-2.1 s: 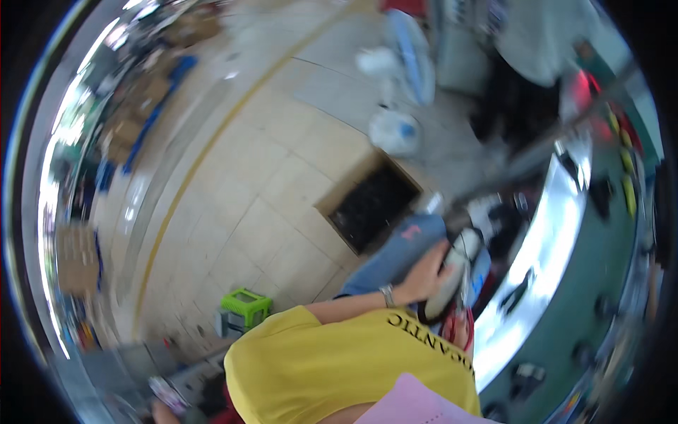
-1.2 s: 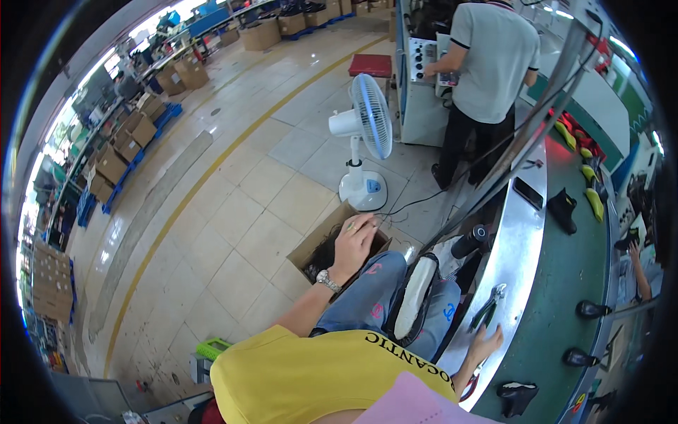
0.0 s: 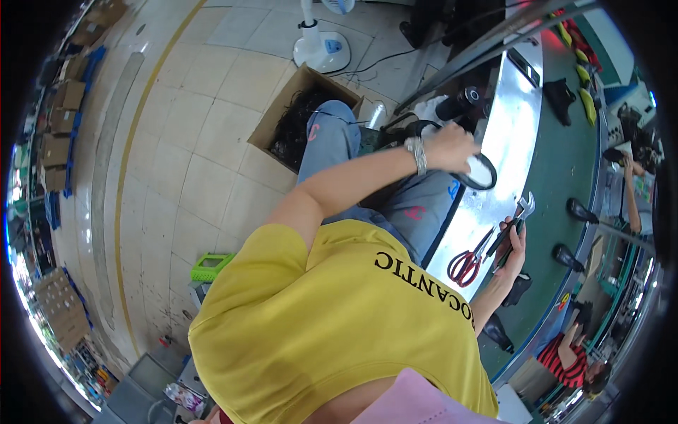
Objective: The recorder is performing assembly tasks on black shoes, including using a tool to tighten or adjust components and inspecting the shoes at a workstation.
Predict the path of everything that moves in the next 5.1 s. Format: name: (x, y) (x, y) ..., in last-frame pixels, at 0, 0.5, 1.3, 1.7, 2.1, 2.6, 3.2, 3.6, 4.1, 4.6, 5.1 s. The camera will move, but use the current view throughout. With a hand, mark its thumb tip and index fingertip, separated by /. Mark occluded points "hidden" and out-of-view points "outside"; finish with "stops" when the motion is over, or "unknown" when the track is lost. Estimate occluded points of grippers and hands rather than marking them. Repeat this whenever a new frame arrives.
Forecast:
black ankle boot with white insole: (458, 157) (444, 133) (463, 140) (472, 151) (471, 149) (476, 150) (457, 144) (457, 145) (461, 142) (459, 141) (465, 142)
green-handled lasting pliers: (513, 225) (500, 233) (506, 216) (496, 191) (491, 182) (494, 170) (513, 155) (504, 152) (516, 153) (497, 148) (490, 151)
left hand: (467, 174)/(476, 150) (368, 135)/(364, 123) (478, 138)/(477, 120) (481, 129)/(462, 126) (461, 135)/(469, 132) (453, 157)/(463, 121) (451, 167)/(466, 140) (452, 165)/(465, 141) (454, 162)/(464, 141) (452, 163)/(462, 142) (451, 163)/(462, 135)
right hand: (513, 227)/(516, 213) (500, 233)/(503, 221) (492, 224)/(497, 207) (481, 200)/(485, 175) (472, 196)/(478, 170) (474, 180)/(478, 153) (492, 174)/(504, 148) (491, 161)/(505, 141) (490, 167)/(504, 148) (481, 166)/(493, 140) (475, 170)/(489, 144)

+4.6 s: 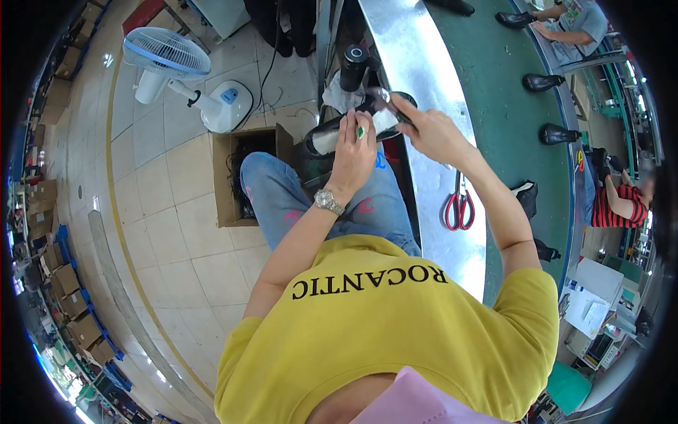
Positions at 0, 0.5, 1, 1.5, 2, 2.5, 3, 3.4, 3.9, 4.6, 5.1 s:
black ankle boot with white insole: (358, 125) (365, 122) (361, 123) (368, 119) (364, 121) (352, 166) (325, 181) (332, 180) stops
green-handled lasting pliers: (392, 108) (385, 118) (367, 122) (351, 127) (338, 124) (365, 179) (278, 217) (274, 222) (286, 160) (282, 192) (271, 205)
left hand: (374, 142)/(367, 117) (373, 142)/(363, 112) (358, 144)/(353, 119) (338, 151)/(333, 119) (342, 156)/(326, 120) (342, 188)/(301, 147) (303, 185)/(304, 189) (310, 175)/(324, 166) (326, 163)/(327, 141) (330, 177)/(326, 150) (314, 180)/(322, 164)
right hand: (401, 126)/(394, 92) (398, 133)/(393, 99) (384, 133)/(372, 93) (370, 139)/(360, 100) (359, 145)/(353, 105) (395, 164)/(391, 139) (359, 195)/(335, 165) (358, 198)/(329, 174) (338, 144)/(304, 124) (344, 166)/(309, 147) (340, 179)/(300, 160)

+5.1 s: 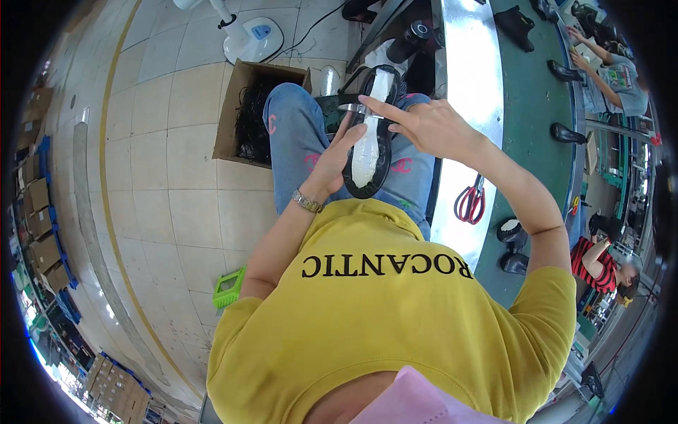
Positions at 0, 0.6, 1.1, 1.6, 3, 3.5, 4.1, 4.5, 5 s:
black ankle boot with white insole: (371, 132) (373, 134) (362, 133) (383, 98) (527, 184) stops
black ankle boot with white insole: hidden hidden hidden hidden hidden (541, 26) (608, 114) (471, 129) (422, 125)
green-handled lasting pliers: (371, 112) (365, 146) (365, 80) (462, 124) (448, 159) (448, 159) (448, 159) (448, 159) (452, 146)
left hand: (359, 124)/(366, 113) (373, 169)/(377, 158) (373, 115)/(366, 100) (410, 155)/(401, 67) unknown
right hand: (392, 131)/(363, 95) (397, 155)/(356, 124) (392, 110)/(373, 74) (466, 137)/(481, 118) (517, 72)/(519, 70) (506, 27)/(512, 31) (574, 83)/(566, 85) (532, 101)/(514, 100) (460, 156)/(472, 141)

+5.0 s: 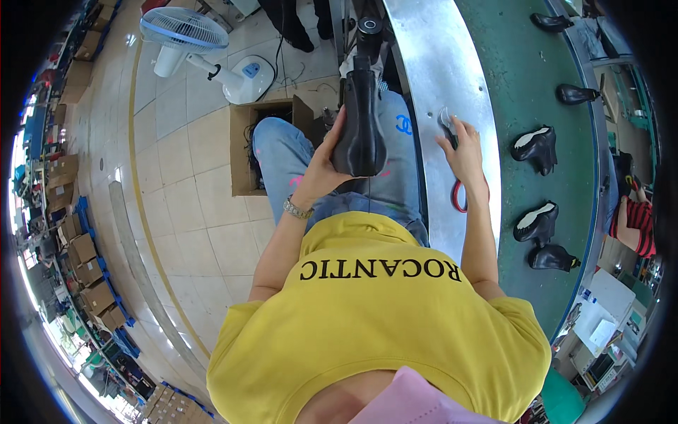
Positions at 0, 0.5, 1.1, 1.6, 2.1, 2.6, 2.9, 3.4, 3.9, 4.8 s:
black ankle boot with white insole: (360, 122) (318, 153) (311, 139) (305, 132) (305, 136) (295, 136) (280, 129) (284, 135) (306, 139) (385, 95)
green-handled lasting pliers: (450, 129) (452, 127) (390, 126) (397, 130) (398, 125) (402, 128) (401, 102) (384, 66) (369, 100) (428, 127)
left hand: (367, 172)/(340, 106) (312, 124)/(318, 126) (317, 97)/(319, 86) (317, 97)/(321, 89) (310, 89)/(321, 87) (319, 93)/(321, 88) (320, 94)/(318, 88) (320, 100)/(318, 87) (341, 135)/(326, 115) (379, 138)/(369, 58)
right hand: (439, 138)/(449, 117) (438, 127)/(445, 111) (348, 114)/(352, 102) (355, 127)/(355, 100) (350, 117)/(353, 92) (357, 128)/(355, 100) (363, 103)/(342, 72) (344, 100)/(320, 62) (354, 108)/(328, 67) (407, 157)/(410, 113)

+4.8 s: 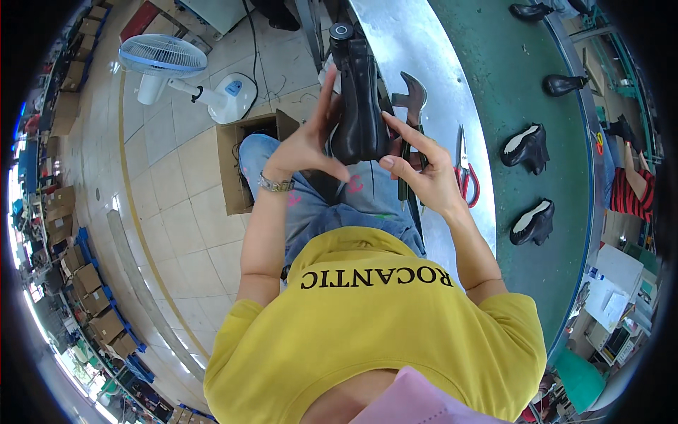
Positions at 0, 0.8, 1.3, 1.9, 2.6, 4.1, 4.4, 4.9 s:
black ankle boot with white insole: (359, 104) (366, 116) (364, 115) (359, 116) (356, 105) (364, 92) (295, 134) (310, 168)
green-handled lasting pliers: (411, 127) (410, 163) (408, 154) (389, 126) (400, 136) (425, 144) (428, 96) (419, 101)
left hand: (356, 149)/(338, 69) (384, 91)/(371, 82) (379, 87)/(366, 82) (349, 72)/(354, 76) (323, 85)/(339, 63) (373, 151)/(336, 73) (272, 137)/(283, 122) (285, 135)/(301, 138)
right hand: (387, 164)/(385, 119) (393, 158)/(408, 194) (391, 159)/(415, 185) (364, 144)/(380, 139) (367, 154)/(374, 107) (407, 111)/(403, 96) (418, 104)/(432, 78) (453, 195)/(468, 186)

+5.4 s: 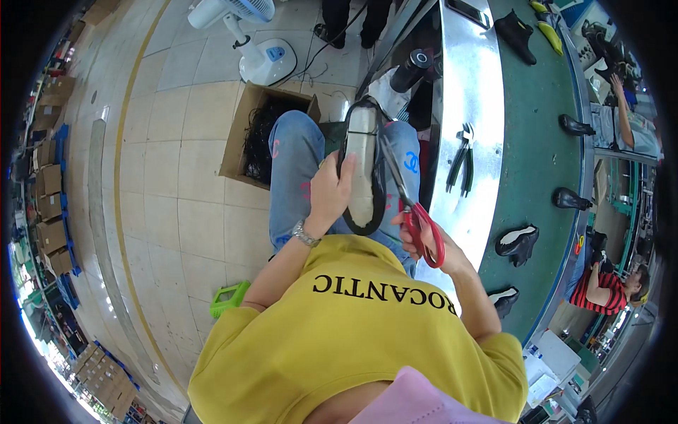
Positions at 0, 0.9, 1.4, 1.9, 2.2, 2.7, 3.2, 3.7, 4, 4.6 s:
black ankle boot with white insole: (362, 166) (366, 163) (361, 160) (404, 139) (414, 116) (402, 123) (405, 122) (403, 121) stops
green-handled lasting pliers: (463, 158) (463, 158) (460, 149) (486, 163) (469, 164) (456, 149) (484, 102) (458, 108) (462, 110) (444, 103)
red-handled scissors: (413, 212) (481, 195) stops
left hand: (352, 156)/(344, 152) (368, 138)/(367, 130) (251, 127)/(236, 118) (428, 150)/(428, 125) (428, 104)/(418, 100) (407, 146)/(417, 108) (409, 144)/(421, 112) (409, 140)/(417, 111) (409, 139)/(416, 110) (409, 133)/(413, 109)
right hand: (429, 219)/(398, 223) (469, 199)/(483, 196) (453, 146)/(472, 140) (487, 149)/(478, 142) (464, 161)/(463, 137) (444, 155)/(447, 125) (461, 131)/(472, 100) (456, 129)/(461, 101) (456, 129)/(464, 102) (444, 127)/(448, 89)

